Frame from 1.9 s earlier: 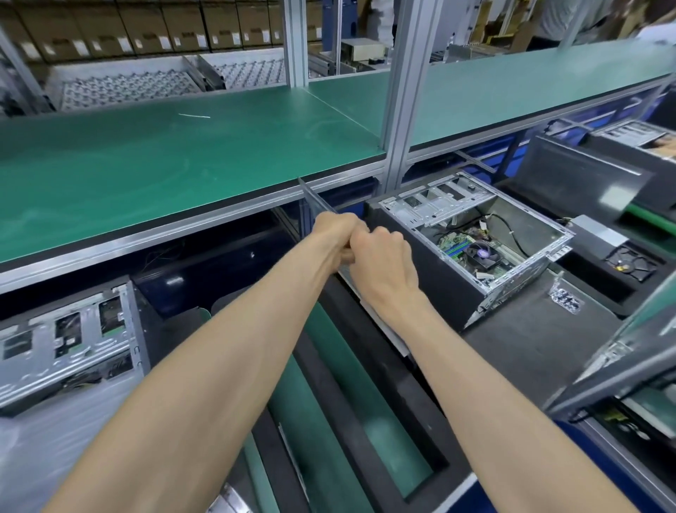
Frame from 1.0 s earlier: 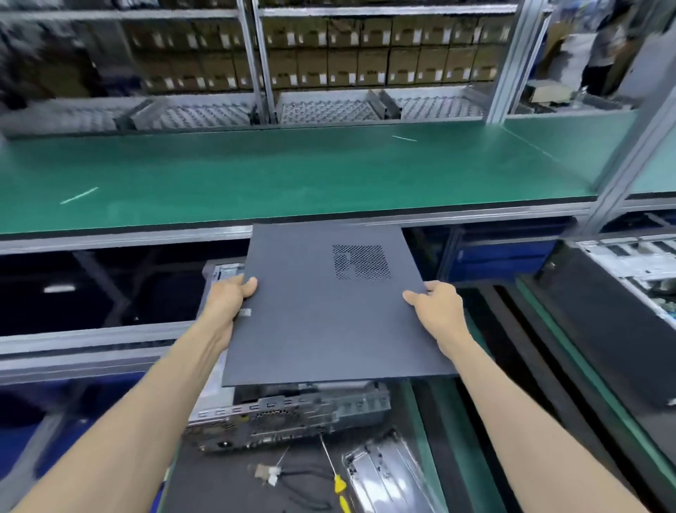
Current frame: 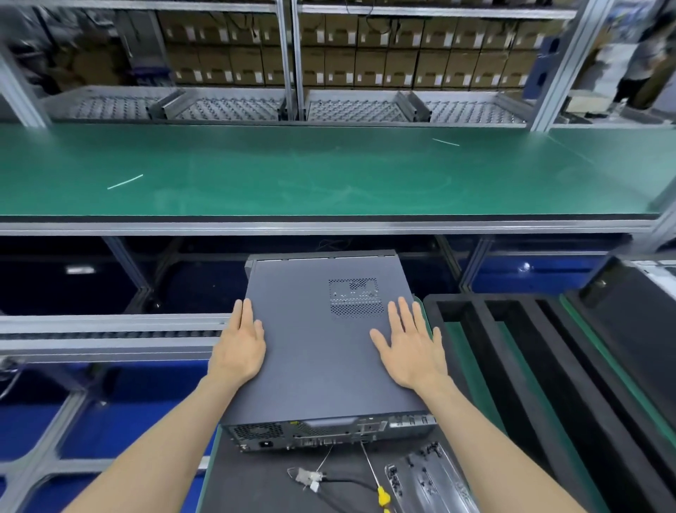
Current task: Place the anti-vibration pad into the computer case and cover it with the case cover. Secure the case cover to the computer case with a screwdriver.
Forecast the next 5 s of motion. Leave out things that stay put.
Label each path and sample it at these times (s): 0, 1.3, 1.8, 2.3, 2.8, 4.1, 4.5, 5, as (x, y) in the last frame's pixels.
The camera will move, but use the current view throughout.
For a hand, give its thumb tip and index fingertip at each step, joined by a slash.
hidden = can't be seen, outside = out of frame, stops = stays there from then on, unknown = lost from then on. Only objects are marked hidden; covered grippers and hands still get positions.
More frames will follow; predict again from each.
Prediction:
left hand: (255, 320)/(245, 299) (271, 314)/(274, 294) (271, 313)/(275, 295) (269, 314)/(271, 296) (269, 315)/(270, 297) (300, 379)/(311, 345) (324, 439)/(331, 400) (360, 496)/(366, 496)
right hand: (377, 328)/(395, 300) (371, 321)/(386, 295) (328, 417)/(328, 343) (298, 362)/(309, 322) (301, 414)/(300, 350) (323, 412)/(327, 364) (387, 439)/(377, 408) outside

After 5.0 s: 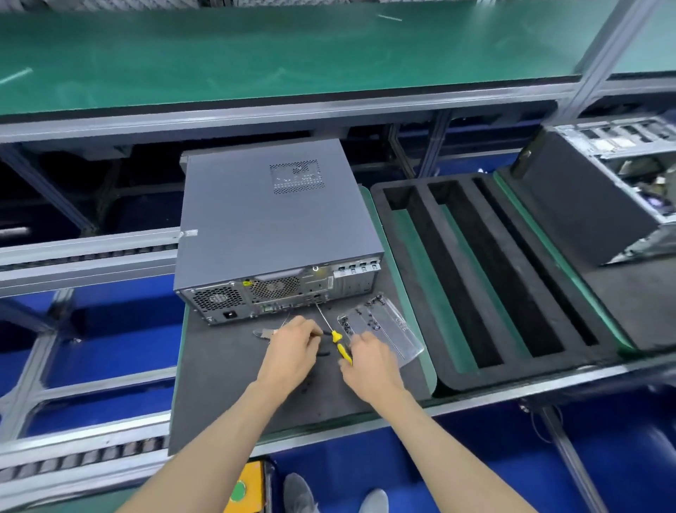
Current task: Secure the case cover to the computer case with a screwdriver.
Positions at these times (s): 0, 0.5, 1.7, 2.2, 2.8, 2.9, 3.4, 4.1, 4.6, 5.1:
yellow-handled screwdriver: (337, 337) (407, 330) (396, 312) (370, 320) (333, 337) (332, 336) (322, 340) (318, 334) (316, 330) (339, 331)
small silver screw: (281, 386) (281, 386) (281, 386) (281, 386) (281, 386) (283, 388) (284, 352) (285, 302) (283, 298) (314, 297)
left hand: (314, 334)/(319, 334) (375, 325)/(375, 323) (321, 315)/(328, 311) (262, 327)/(267, 324) (278, 389)/(284, 381) (279, 390)/(284, 386) (276, 349)/(275, 349) (282, 297)/(288, 298) (281, 285)/(287, 288) (317, 285)/(317, 287)
right hand: (339, 354)/(351, 346) (417, 348)/(427, 358) (399, 323)/(399, 327) (373, 331)/(380, 336) (334, 341)/(339, 349) (333, 340)/(339, 348) (324, 346)/(324, 349) (314, 340)/(313, 346) (311, 337)/(311, 337) (335, 335)/(342, 333)

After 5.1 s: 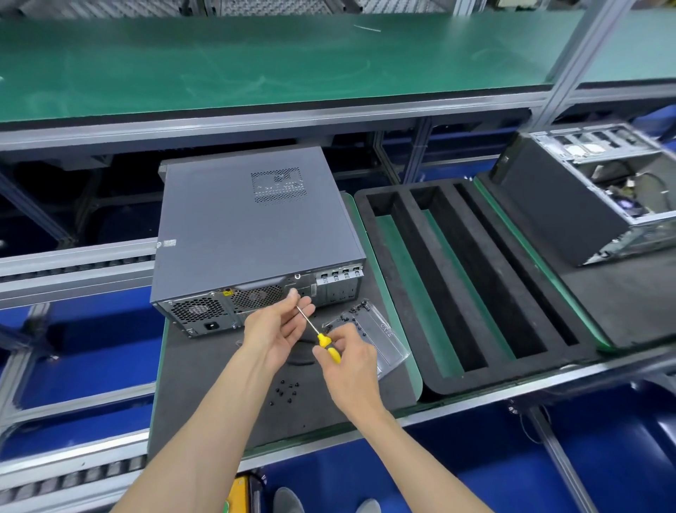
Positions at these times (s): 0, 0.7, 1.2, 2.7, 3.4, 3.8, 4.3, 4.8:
yellow-handled screwdriver: (323, 340) (366, 305) (368, 304) (369, 304) (366, 304) (371, 301) stops
small silver screw: (297, 306) (351, 266) stops
left hand: (299, 293)/(300, 295) (355, 280)/(362, 269) (337, 269)/(341, 263) (342, 265)/(340, 259) stops
right hand: (318, 344)/(325, 342) (364, 303)/(360, 325) (363, 305)/(368, 312) (361, 307)/(371, 309) (377, 294)/(366, 327) (371, 296)/(370, 319) (370, 297)/(374, 310) (369, 296)/(375, 311)

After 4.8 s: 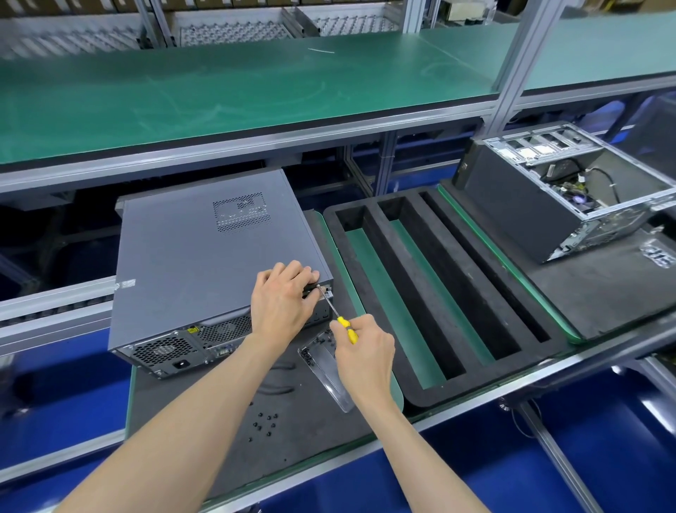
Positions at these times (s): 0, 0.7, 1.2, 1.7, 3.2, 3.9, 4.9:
yellow-handled screwdriver: (342, 322) (339, 323) (351, 332) (382, 344) (376, 348) (372, 357) (370, 353)
clear plastic screw tray: (324, 363) (324, 363) (324, 363) (324, 363) (336, 360) (334, 372) (334, 370)
left hand: (312, 287)/(308, 279) (311, 286)/(308, 279) (316, 286)/(310, 275) (307, 343)/(311, 342) (349, 387)/(352, 354) (309, 366)/(314, 354) (361, 362)/(360, 361)
right hand: (338, 318)/(344, 333) (340, 317)/(343, 346) (349, 328)/(348, 341) (382, 352)/(379, 353) (373, 356)/(371, 356) (370, 370)/(371, 376) (370, 363)/(368, 370)

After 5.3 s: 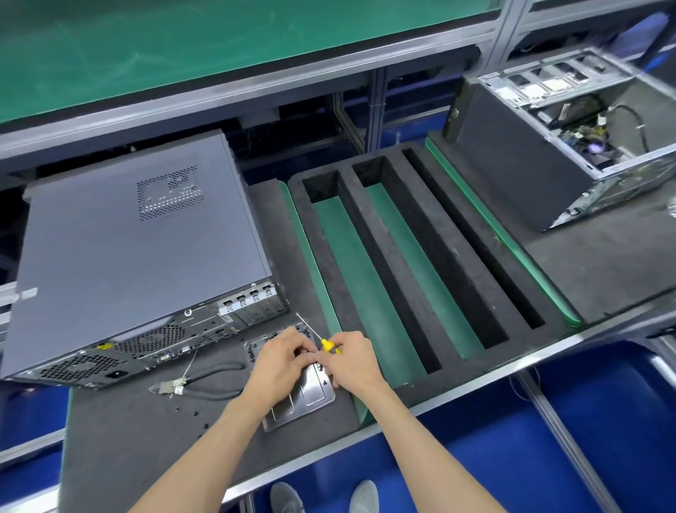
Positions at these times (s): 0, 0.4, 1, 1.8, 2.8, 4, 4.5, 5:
yellow-handled screwdriver: (326, 345) (324, 342) (323, 345) (323, 336) (280, 374) (275, 372) (275, 371) (240, 379)
clear plastic screw tray: (294, 381) (294, 378) (295, 377) (292, 375) (269, 379) stops
black-handled cutting pliers: (196, 384) (196, 384) (196, 384) (196, 384) (196, 384) (203, 381) (178, 396) (178, 395)
left hand: (319, 354)/(316, 356) (313, 344)/(310, 354) (313, 355)/(316, 353) (311, 350)/(313, 350) (205, 405)/(214, 394) (219, 395)/(226, 385) (196, 402)/(200, 383) (184, 409)/(190, 394)
right hand: (314, 355)/(329, 365) (313, 345)/(325, 354) (319, 348)/(323, 346) (320, 341)/(325, 350) (282, 377)/(287, 382) (280, 379)/(279, 386) (281, 376)/(276, 376) (246, 387)/(245, 391)

